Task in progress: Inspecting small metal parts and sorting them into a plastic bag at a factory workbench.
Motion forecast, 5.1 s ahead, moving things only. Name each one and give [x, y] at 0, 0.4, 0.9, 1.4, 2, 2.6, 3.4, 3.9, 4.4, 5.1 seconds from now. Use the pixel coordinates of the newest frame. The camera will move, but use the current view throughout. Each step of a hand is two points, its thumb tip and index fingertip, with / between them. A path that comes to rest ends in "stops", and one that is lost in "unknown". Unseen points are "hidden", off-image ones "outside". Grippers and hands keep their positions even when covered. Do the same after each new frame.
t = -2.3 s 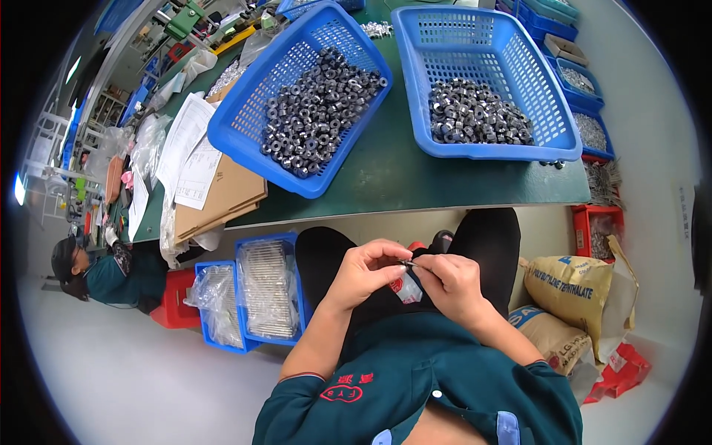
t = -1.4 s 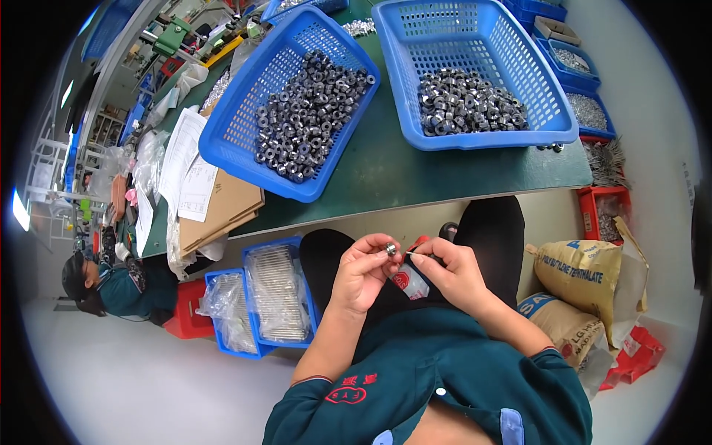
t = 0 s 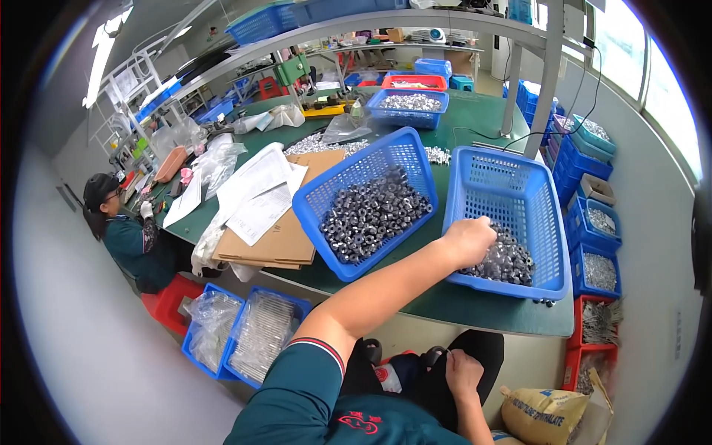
thin metal gauge pin: hidden hidden hidden [429, 351] [401, 363] [404, 359] [412, 358] hidden hidden hidden
small shiny metal nut: hidden hidden hidden [400, 302] [392, 360] [393, 355] [408, 352] hidden hidden hidden
left hand: [479, 242]/[486, 243] [386, 205]/[385, 201] [391, 210]/[387, 204] [398, 309]/[397, 295] [388, 364]/[403, 346] [390, 363]/[398, 341] [405, 357]/[414, 338] [485, 247]/[491, 249] [386, 207]/[388, 204] [389, 228]/[391, 220]
right hand: [450, 354]/[454, 357] [450, 352]/[453, 353] [452, 351]/[455, 352] [432, 357]/[436, 356] [407, 368]/[412, 365] [407, 363]/[407, 366] [419, 360]/[414, 366] [450, 357]/[454, 361] stops

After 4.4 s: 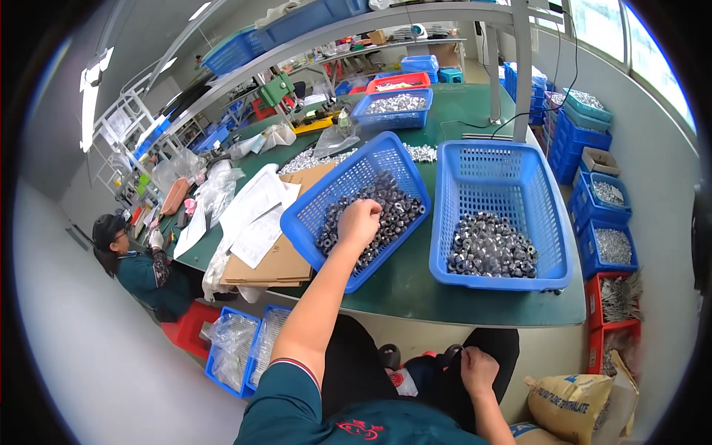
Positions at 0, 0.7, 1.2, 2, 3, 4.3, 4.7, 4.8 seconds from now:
thin metal gauge pin: hidden hidden [421, 349] [415, 366] [446, 351] hidden hidden hidden
small shiny metal nut: hidden [385, 228] [404, 339] [409, 363] hidden hidden hidden hidden
left hand: [380, 214]/[382, 211] [383, 235]/[384, 227] [399, 342]/[405, 330] [402, 367]/[411, 343] [426, 343]/[450, 329] [406, 232]/[401, 222] [401, 237]/[400, 233] [403, 243]/[404, 238]
right hand: [465, 353]/[468, 354] [466, 356]/[470, 357] [424, 356]/[430, 352] [422, 366]/[418, 374] [447, 356]/[443, 361] [474, 350]/[476, 352] stops

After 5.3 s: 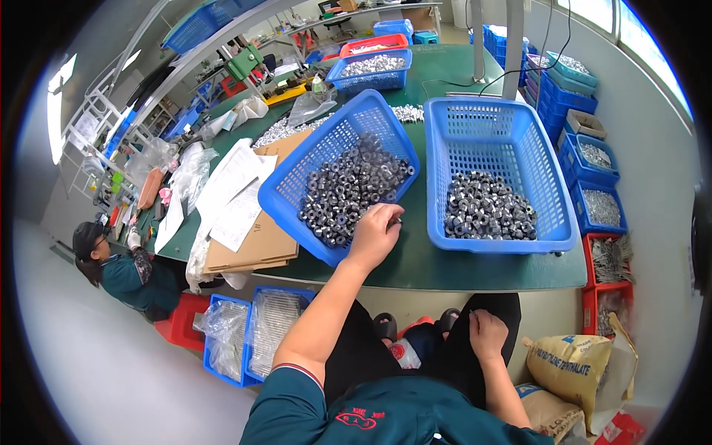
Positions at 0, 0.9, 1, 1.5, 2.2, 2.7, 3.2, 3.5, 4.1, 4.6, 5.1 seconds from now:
thin metal gauge pin: hidden hidden hidden [429, 328] [410, 344] [411, 347] [428, 339] [436, 335] [449, 329] stops
small shiny metal nut: [396, 220] [398, 240] [398, 243] [398, 243] [398, 243] [398, 243] [398, 243] [398, 243] [398, 243] [398, 243] [402, 247]
small shiny metal nut: hidden [414, 212] [410, 208] [398, 319] [405, 339] [405, 344] hidden hidden hidden hidden hidden
left hand: [396, 226]/[399, 215] [411, 214]/[410, 205] [411, 213]/[410, 202] [389, 321]/[397, 309] [398, 343]/[404, 329] [398, 347]/[403, 322] [399, 348]/[420, 324] [410, 345]/[430, 322] [469, 199]/[478, 199] [389, 228]/[391, 221] [398, 246]/[398, 235]

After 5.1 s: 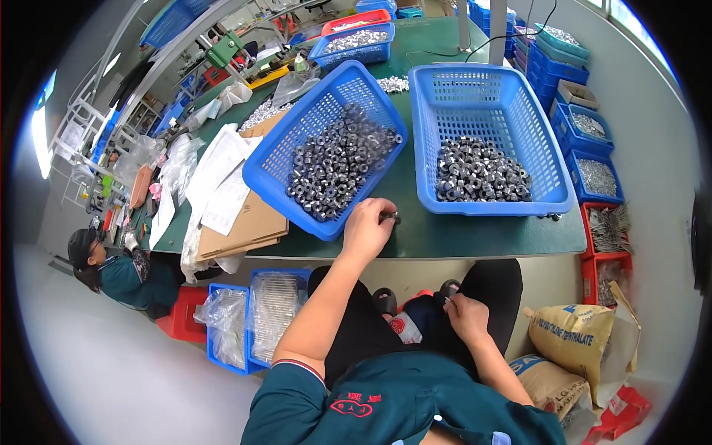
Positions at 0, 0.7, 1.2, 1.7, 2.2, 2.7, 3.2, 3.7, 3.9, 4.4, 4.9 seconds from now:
thin metal gauge pin: [447, 299] [408, 300] [406, 309] [411, 311] hidden hidden hidden hidden hidden hidden hidden
small shiny metal nut: [395, 218] [394, 290] [399, 306] [403, 310] hidden hidden hidden hidden hidden hidden hidden
small shiny metal nut: hidden hidden hidden hidden hidden hidden hidden hidden hidden [360, 134] [391, 196]
left hand: [391, 218]/[391, 207] [388, 294]/[389, 279] [397, 311]/[397, 283] [398, 313]/[409, 285] [404, 308]/[429, 283] [471, 177]/[485, 176] [376, 130]/[379, 123] [363, 138]/[369, 131] [366, 138]/[372, 139] [361, 140]/[360, 130] [389, 200]/[391, 191]
right hand: [448, 302]/[453, 303] [414, 303]/[417, 300] [409, 310]/[412, 313] [417, 314]/[415, 315] [420, 309]/[422, 311] [469, 283]/[473, 287] [476, 284]/[479, 285] [465, 279]/[469, 281] [471, 279]/[474, 281] stops

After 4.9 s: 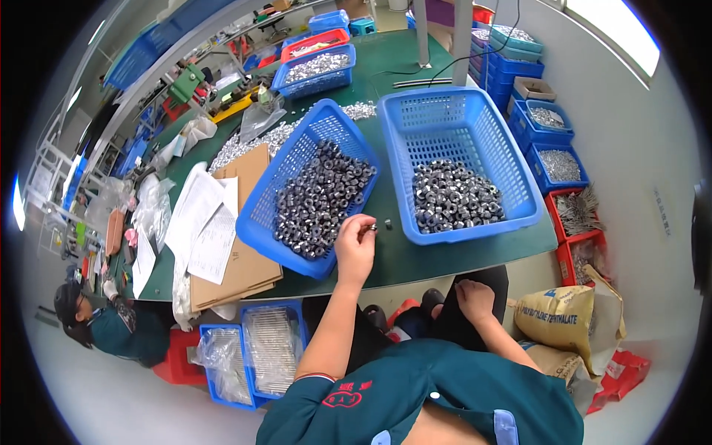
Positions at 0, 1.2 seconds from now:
left hand: [371, 230]/[372, 222] [374, 252]/[382, 243]

